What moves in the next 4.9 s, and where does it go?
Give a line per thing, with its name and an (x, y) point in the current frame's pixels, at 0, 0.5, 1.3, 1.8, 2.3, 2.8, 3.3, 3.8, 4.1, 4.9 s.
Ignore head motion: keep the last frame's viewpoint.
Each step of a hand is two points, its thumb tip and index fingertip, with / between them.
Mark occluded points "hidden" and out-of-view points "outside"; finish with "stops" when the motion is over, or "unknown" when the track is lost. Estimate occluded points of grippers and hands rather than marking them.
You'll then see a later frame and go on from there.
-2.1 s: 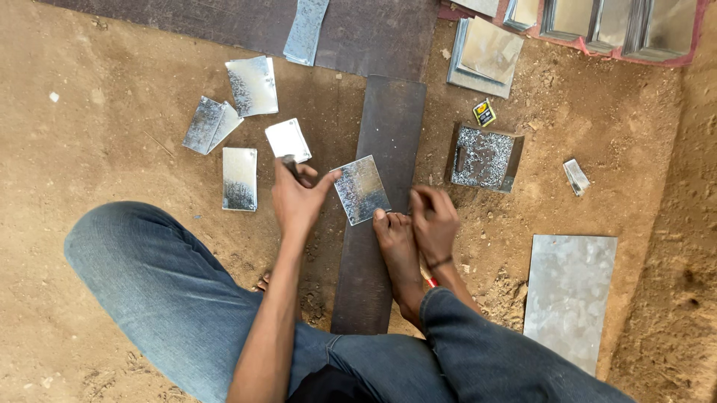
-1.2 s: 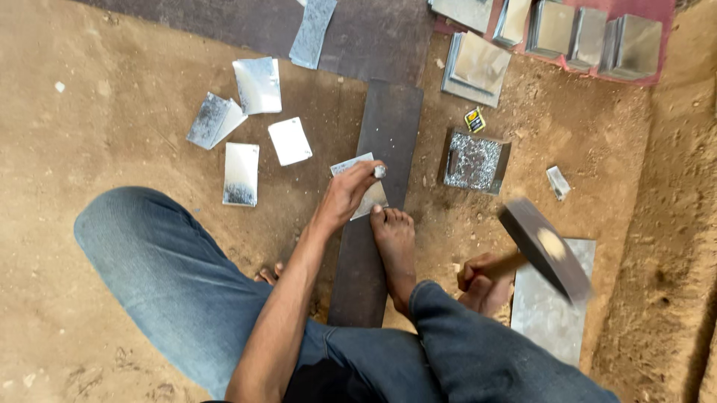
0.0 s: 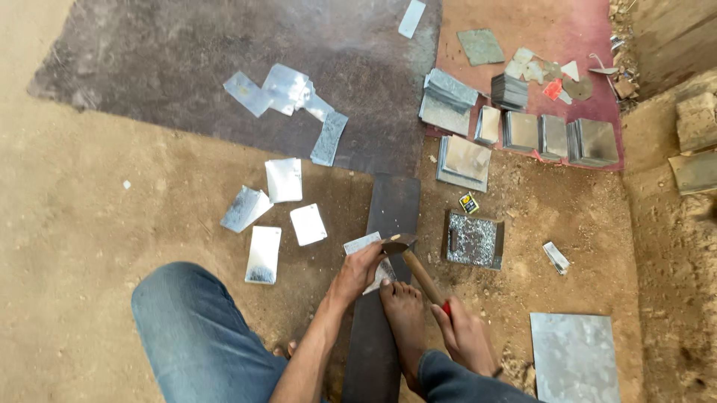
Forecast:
hammer with red-ended wooden handle: (417, 271) (436, 278) (451, 286) (451, 286) (451, 286) (451, 286) (451, 286) (451, 286) (446, 298) (480, 279)
dark steel punch: (381, 250) (389, 251) (319, 253) (332, 257) (330, 257) (325, 257) (331, 258) (315, 248) (355, 241) (378, 245)
left hand: (383, 253)/(387, 241) (383, 255)/(387, 243) (342, 251)/(328, 253) (352, 265)/(340, 259) (351, 264)/(340, 257) (344, 268)/(334, 261) (351, 266)/(339, 259) (345, 255)/(328, 252) (364, 248)/(368, 240) (381, 253)/(386, 242)
right hand: (441, 310)/(448, 309) (457, 317)/(463, 312) (477, 284)/(481, 276) (465, 247)/(469, 248) (476, 250)/(472, 248) (393, 265)/(390, 256) (392, 271)/(394, 265) (416, 275)/(421, 270) (446, 330)/(464, 332) (493, 335)/(480, 338)

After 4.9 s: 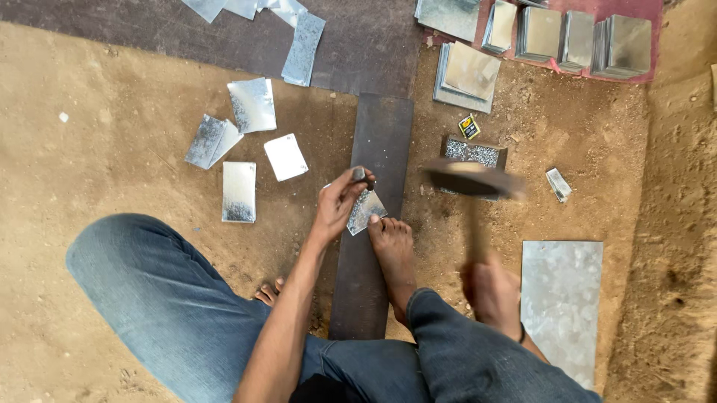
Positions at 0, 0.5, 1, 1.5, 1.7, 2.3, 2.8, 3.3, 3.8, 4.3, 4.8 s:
hammer with red-ended wooden handle: (475, 218) (469, 226) (451, 230) (580, 261) (405, 222) (418, 216) (402, 224) (438, 260) (438, 260) (451, 254) (459, 239)
dark steel punch: (362, 177) (375, 193) (375, 190) (355, 168) (343, 162) (374, 190) (283, 206) (218, 180) (204, 107) (274, 134) hidden
small riveted metal plate: (364, 208) (364, 208) (364, 208) (364, 208) (364, 208) (364, 208) (364, 208) (248, 190) (242, 124) (246, 101) (246, 101)
left hand: (365, 187)/(371, 174) (370, 197)/(375, 182) (369, 193)/(374, 180) (359, 177)/(364, 166) (343, 166)/(346, 155) (369, 195)/(374, 179) (299, 190)/(297, 197) (231, 179)/(228, 178) (213, 110)/(208, 105) (292, 129)/(278, 140) (406, 145)/(400, 142)
right hand: (484, 270)/(470, 271) (469, 271)/(469, 265) (458, 266)/(457, 265) (501, 278)/(487, 264) (425, 250)/(431, 243) (445, 249)/(445, 253) (424, 249)/(433, 244) (371, 228)/(376, 218) (371, 237)/(368, 225) (382, 240)/(384, 237) (509, 173)/(522, 158)

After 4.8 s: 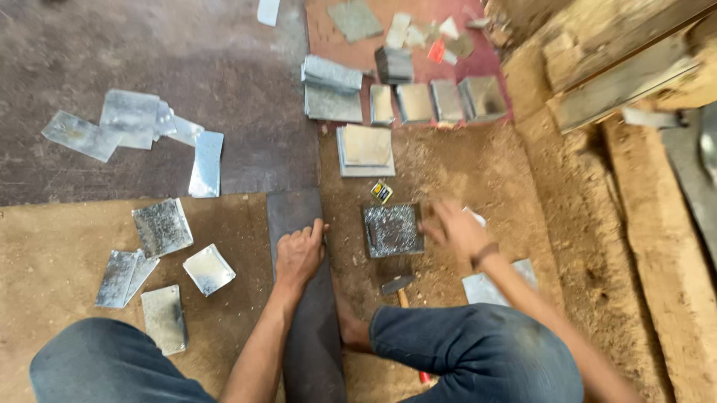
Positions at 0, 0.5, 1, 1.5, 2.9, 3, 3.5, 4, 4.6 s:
bunch of square metal sheets: (366, 147) (363, 152) (360, 153) (358, 152) (292, 302) (299, 295) (287, 299) (288, 288) (279, 291)
left hand: (323, 231)/(318, 229) (324, 242)/(319, 237) (325, 243)/(320, 238) (319, 248)/(317, 239) (255, 333)/(252, 303) (261, 326)/(258, 293) (253, 321)/(240, 300) (264, 310)/(245, 292) (260, 320)/(247, 300)
right hand: (422, 230)/(428, 214) (370, 177)/(363, 129) (371, 177)/(364, 131) (368, 173)/(359, 129) (302, 297)/(290, 264) (311, 287)/(307, 253) (302, 281)/(300, 261) (290, 268)/(289, 248) (291, 271)/(294, 249)

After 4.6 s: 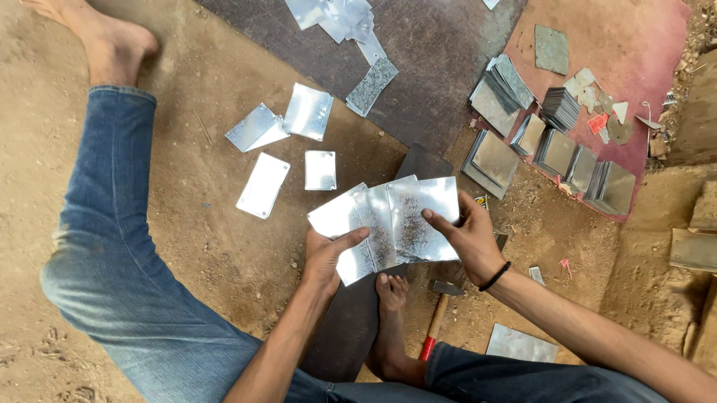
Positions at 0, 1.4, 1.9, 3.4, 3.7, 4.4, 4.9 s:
bunch of square metal sheets: (398, 224) (391, 219) (395, 221) (387, 234) (387, 231) (380, 230) (381, 232)
left hand: (368, 237)/(357, 214) (353, 231)/(339, 210) (348, 233)/(337, 211) (356, 241)/(344, 220) stops
right hand: (423, 215)/(429, 200) (458, 203)/(452, 201) (469, 200)/(467, 191) (421, 233)/(423, 218) (424, 229)/(426, 218) (434, 220)/(430, 218) (417, 243)/(415, 222)

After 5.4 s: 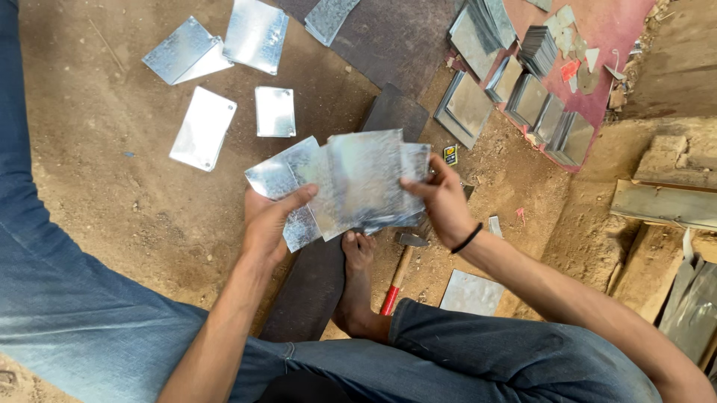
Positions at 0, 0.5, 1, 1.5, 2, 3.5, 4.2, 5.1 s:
dark steel punch: hidden hidden hidden (324, 175) hidden (336, 196) (316, 181) (273, 188)
bunch of square metal sheets: (353, 185) (352, 193) (487, 118) (399, 168) (376, 169) (379, 189) (371, 176) (325, 205)
large shiny metal sheet: hidden hidden (383, 152) (399, 132) stops
left hand: (313, 193)/(301, 170) (327, 202)/(313, 177) (375, 157)/(361, 147) (357, 184)/(341, 179) (347, 183)/(327, 160) (344, 183)/(350, 169) (343, 180)/(323, 171) (298, 201)/(285, 186)
right hand: (405, 184)/(407, 160) (398, 186)/(393, 163) (500, 128)/(510, 115) (429, 163)/(424, 141) (401, 173)/(395, 152) (397, 196)/(400, 191) (380, 203)/(381, 198) (435, 201)/(435, 200)

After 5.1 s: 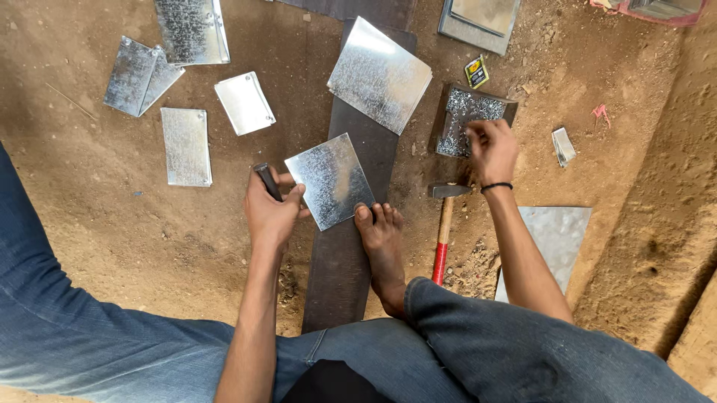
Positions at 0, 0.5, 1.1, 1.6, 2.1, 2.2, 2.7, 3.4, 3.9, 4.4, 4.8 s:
hammer with red-ended wooden handle: (445, 223) (445, 223) (445, 223) (445, 223) (445, 223) (445, 223) (445, 223) (445, 223) (430, 247) (376, 240) (508, 352)
dark steel punch: (269, 182) (258, 184) (269, 187) (268, 189) (263, 197) (262, 198) (255, 203) (258, 198) (324, 144) (335, 137) (364, 162)
bunch of square metal sheets: (330, 181) (322, 181) (331, 180) (332, 181) (331, 183) (328, 183) (325, 185) (330, 183) (328, 199) stops
left hand: (299, 187)/(280, 176) (292, 189)/(270, 175) (300, 191)/(280, 175) (300, 191)/(280, 183) (297, 197)/(278, 191) (297, 197)/(277, 191) (292, 203)/(271, 197) (292, 198)/(268, 193) (324, 154)/(332, 137) (341, 150)/(345, 127) (358, 172)/(366, 151)
right hand: (470, 130)/(470, 128) (377, 168)/(375, 160) (366, 175)/(367, 167) (366, 161)/(361, 147) (376, 146)/(377, 140) (390, 147)/(391, 141) (361, 197)/(368, 188) (381, 200)/(386, 192) (416, 230)/(428, 226) (408, 230)/(416, 227) (467, 257)/(466, 248)

